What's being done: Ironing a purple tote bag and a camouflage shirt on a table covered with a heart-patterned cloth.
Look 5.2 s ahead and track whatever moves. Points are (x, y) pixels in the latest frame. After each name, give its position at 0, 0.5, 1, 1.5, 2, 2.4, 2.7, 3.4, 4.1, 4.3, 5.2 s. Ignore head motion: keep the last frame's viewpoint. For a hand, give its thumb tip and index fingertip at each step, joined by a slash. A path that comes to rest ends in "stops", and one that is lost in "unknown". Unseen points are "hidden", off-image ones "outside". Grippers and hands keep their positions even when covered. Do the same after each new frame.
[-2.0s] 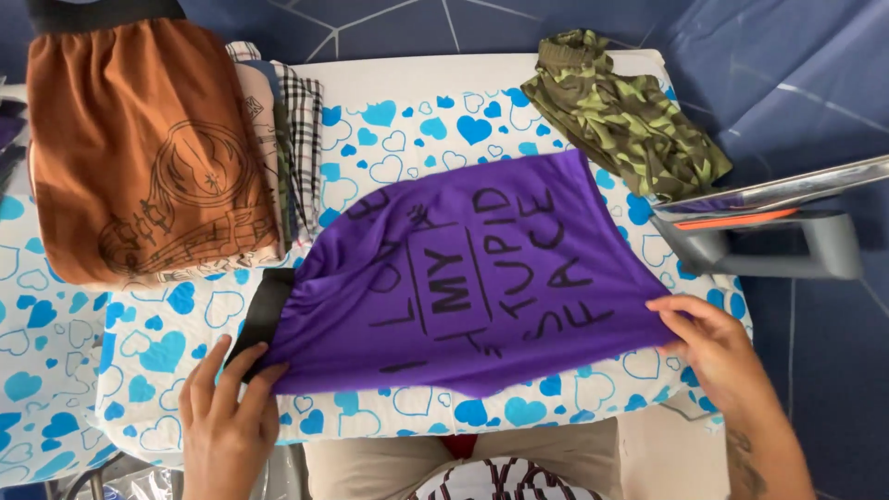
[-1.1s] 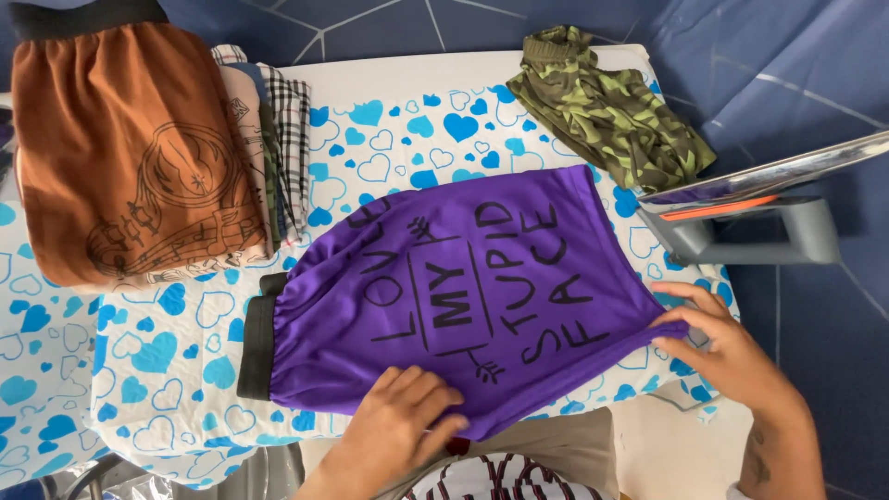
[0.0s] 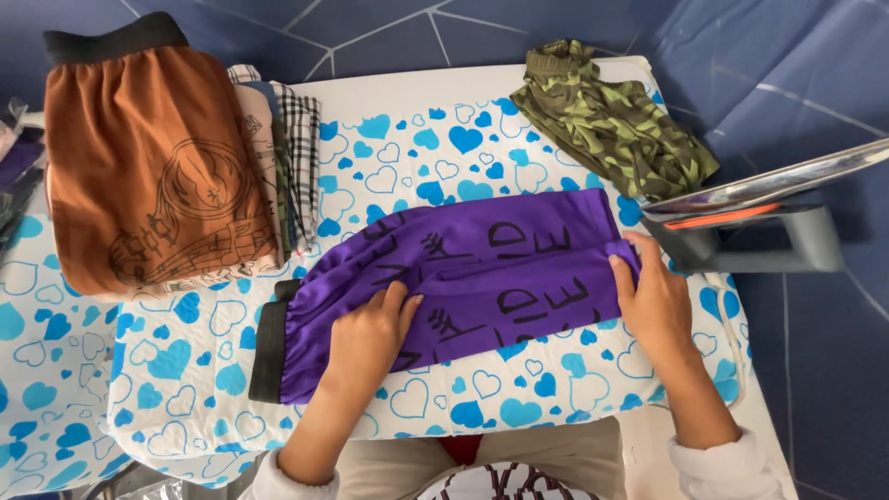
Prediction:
purple shorts with black lettering: (447, 285) (443, 287) (443, 284) (491, 293) (384, 292) (384, 301) (381, 295) (405, 343) (169, 139) outside (126, 169)
left hand: (416, 301)/(398, 304) (281, 300)/(282, 289) (491, 337)/(478, 289) (510, 363)/(517, 307) (308, 323)/(308, 294) (308, 330)/(280, 294) (478, 284)/(501, 270) (430, 243)/(444, 230) outside outside (431, 224)/(445, 195)
right hand: (619, 258)/(627, 234) (592, 260)/(636, 240) (600, 255)/(615, 247) (647, 274)/(689, 212) (342, 376)/(324, 327) (445, 385)/(434, 343) (471, 368)/(473, 330) (487, 333)/(507, 285) (272, 77)/(302, 37) (197, 120)/(144, 147) (584, 152)/(603, 121)

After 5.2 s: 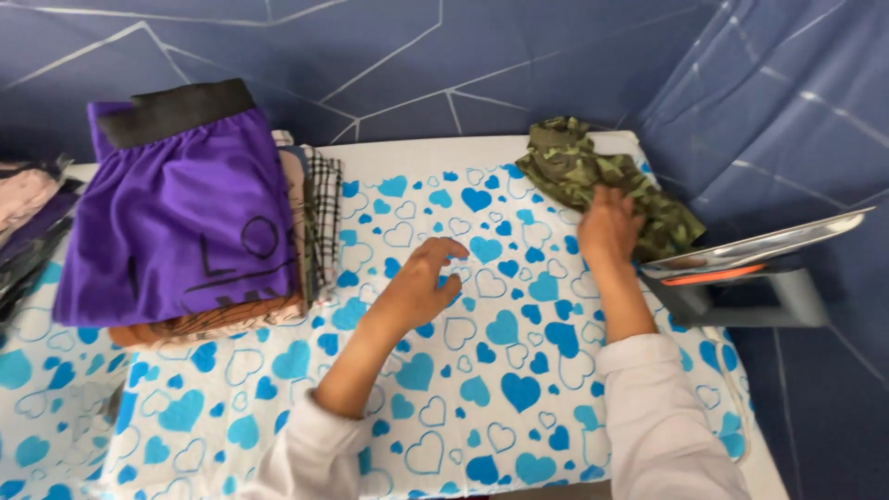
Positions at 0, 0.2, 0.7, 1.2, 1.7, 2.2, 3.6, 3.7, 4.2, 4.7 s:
green camouflage shorts: (606, 183) (523, 230) (485, 276) (471, 277) (483, 224) (544, 33) (486, 290) (486, 290) (480, 281) (476, 280)
left hand: (451, 280)/(463, 253) (450, 243)/(439, 220) (442, 256)/(445, 222) (421, 253)/(411, 233) (275, 179)/(255, 147) outside (500, 264)/(498, 243) (519, 248)/(505, 225) (419, 195)/(394, 165) (415, 164)/(417, 150)
right hand: (584, 215)/(601, 188) (498, 262)/(495, 248) (505, 260)/(506, 246) (531, 276)/(526, 253) (776, 190)/(790, 180) outside (595, 295)/(585, 265) (586, 271)/(571, 236) (575, 242)/(588, 244) (582, 241)/(590, 234)

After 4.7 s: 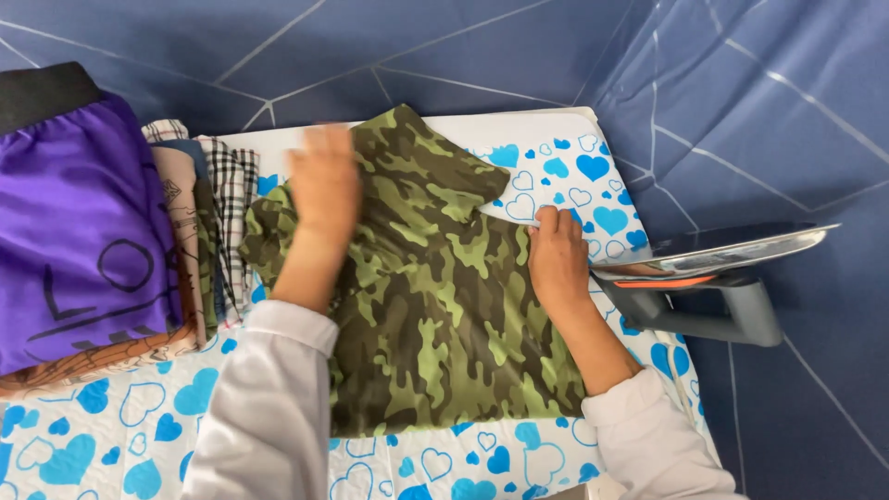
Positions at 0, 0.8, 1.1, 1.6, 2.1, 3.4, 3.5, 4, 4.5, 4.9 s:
green camouflage shorts: (417, 278) (431, 277) (405, 275) (408, 272) (407, 275) (416, 290) (417, 290) (412, 288) (403, 285) (390, 286)
gray and orange clothes iron: (694, 285) (694, 285) (694, 285) (694, 285) (694, 285) (694, 288) (695, 283) (511, 290) (513, 288) (477, 286)
left hand: (339, 148)/(340, 131) (419, 126)/(421, 132) (491, 254)/(493, 216) (581, 235)/(552, 216) (547, 216)/(563, 191) (312, 325)/(265, 304) (320, 316)/(256, 287) (292, 311)/(286, 282) (276, 305)/(278, 280) (275, 303)/(279, 280)
right hand: (533, 231)/(541, 224) (545, 231)/(544, 218) (528, 240)/(519, 218) (561, 401)/(576, 387) (580, 407)/(577, 403) (738, 307)/(703, 320) (744, 288)/(710, 318) (497, 280)/(538, 260) (496, 290)/(528, 258) (459, 289)/(498, 264)

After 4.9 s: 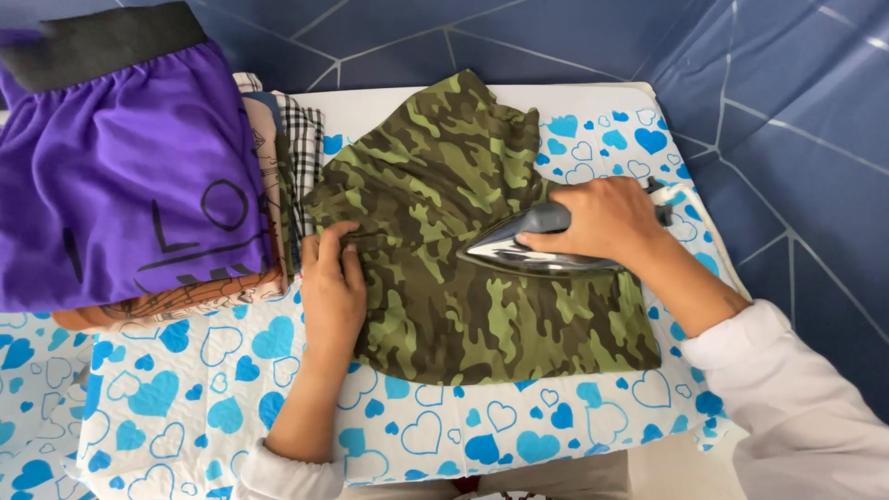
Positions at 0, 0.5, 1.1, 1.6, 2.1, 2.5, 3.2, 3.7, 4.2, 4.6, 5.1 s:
green camouflage shorts: (458, 239) (441, 233) (461, 242) (464, 242) (462, 251) (473, 258) (446, 230) (461, 265) (476, 274) (464, 281) (458, 283)
gray and orange clothes iron: (545, 242) (474, 277) (564, 234) (575, 338) (563, 277) (538, 320) (454, 295) (559, 272) (594, 310) (559, 338) (480, 352)
left hand: (348, 250)/(354, 228) (356, 253)/(359, 233) (364, 262)/(358, 237) (361, 259)/(358, 235) (363, 262)/(354, 235) (372, 318)/(368, 303) (352, 305)/(363, 285) (348, 308)/(359, 283) (354, 310)/(365, 289) (367, 348)/(365, 315) (366, 343)/(366, 319)
right hand: (525, 244)/(562, 223) (443, 282)/(482, 260) (544, 223)/(587, 210) (559, 348)/(603, 320) (536, 283)/(574, 255) (521, 327)/(554, 292) (408, 289)/(454, 267) (532, 253)/(581, 240) (571, 294)/(622, 272) (536, 342)/(586, 316) (445, 351)/(504, 329)

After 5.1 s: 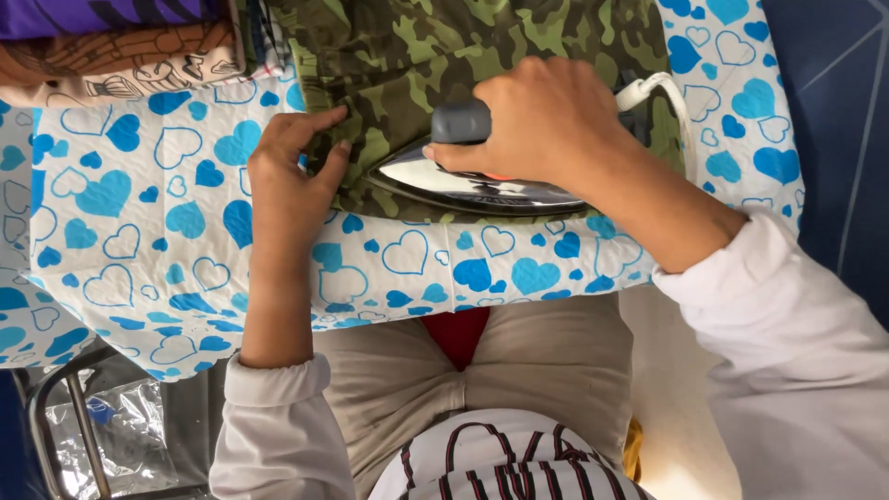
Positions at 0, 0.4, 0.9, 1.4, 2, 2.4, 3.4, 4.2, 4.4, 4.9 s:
green camouflage shorts: (451, 69) (466, 77) (457, 80) (441, 76) (457, 59) (459, 61) (431, 18) (444, 66) stops
gray and orange clothes iron: (475, 169) (544, 160) (582, 150) (500, 123) (483, 167) (562, 111) (446, 105) (597, 65) (602, 49) (595, 54)
left hand: (341, 144)/(339, 108) (339, 145)/(337, 111) (326, 140)/(334, 110) (324, 138)/(330, 105) (330, 143)/(337, 111) (331, 150)/(343, 107) (324, 81)/(336, 50) (316, 79)/(325, 47) (313, 77)/(325, 45) (320, 87)/(299, 68)
right hand: (433, 155)/(504, 137) (507, 140)/(584, 122) (564, 130)/(624, 107) (457, 98)/(526, 65) (431, 152)/(494, 129) (528, 81)/(599, 75) (385, 80)/(461, 63) (580, 52)/(640, 29) (586, 20)/outside (577, 25)/outside

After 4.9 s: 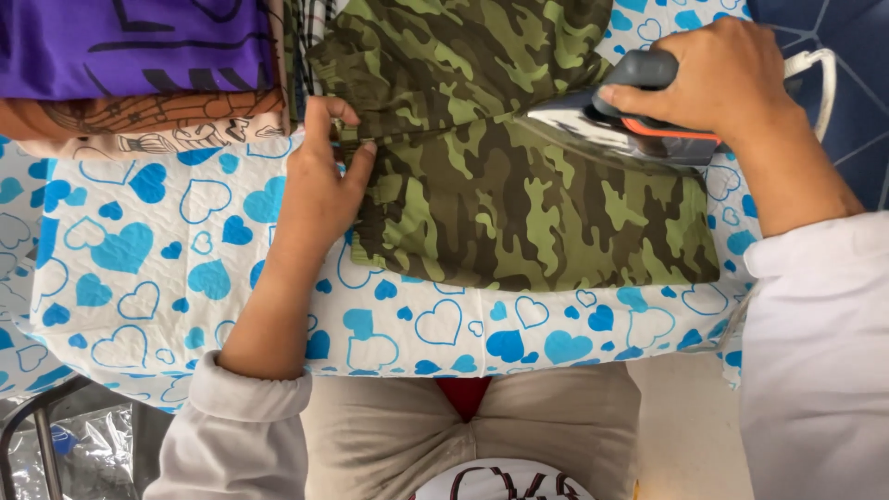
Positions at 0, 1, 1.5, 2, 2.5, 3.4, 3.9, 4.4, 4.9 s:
green camouflage shorts: (489, 136) (485, 128) (506, 130) (506, 134) (498, 125) (482, 113) (502, 126) (506, 112) (533, 143)
gray and orange clothes iron: (625, 122) (598, 139) (635, 217) (595, 189) (558, 173) (519, 175) (533, 226) (543, 200) (670, 259)
left hand: (366, 146)/(349, 128) (368, 167)/(374, 138) (371, 162)/(376, 141) (390, 187)/(394, 164) (380, 181)/(392, 152) (378, 178)/(387, 140) (380, 181)/(386, 140) (372, 184)/(376, 150) (397, 259)/(389, 223)
right hand: (612, 95)/(654, 68) (574, 111)/(630, 103) (625, 209)/(677, 199) (569, 169)/(638, 163) (529, 147)/(602, 148) (479, 147)/(550, 138) (490, 215)/(552, 193) (511, 181)/(564, 166) (647, 246)/(697, 228)

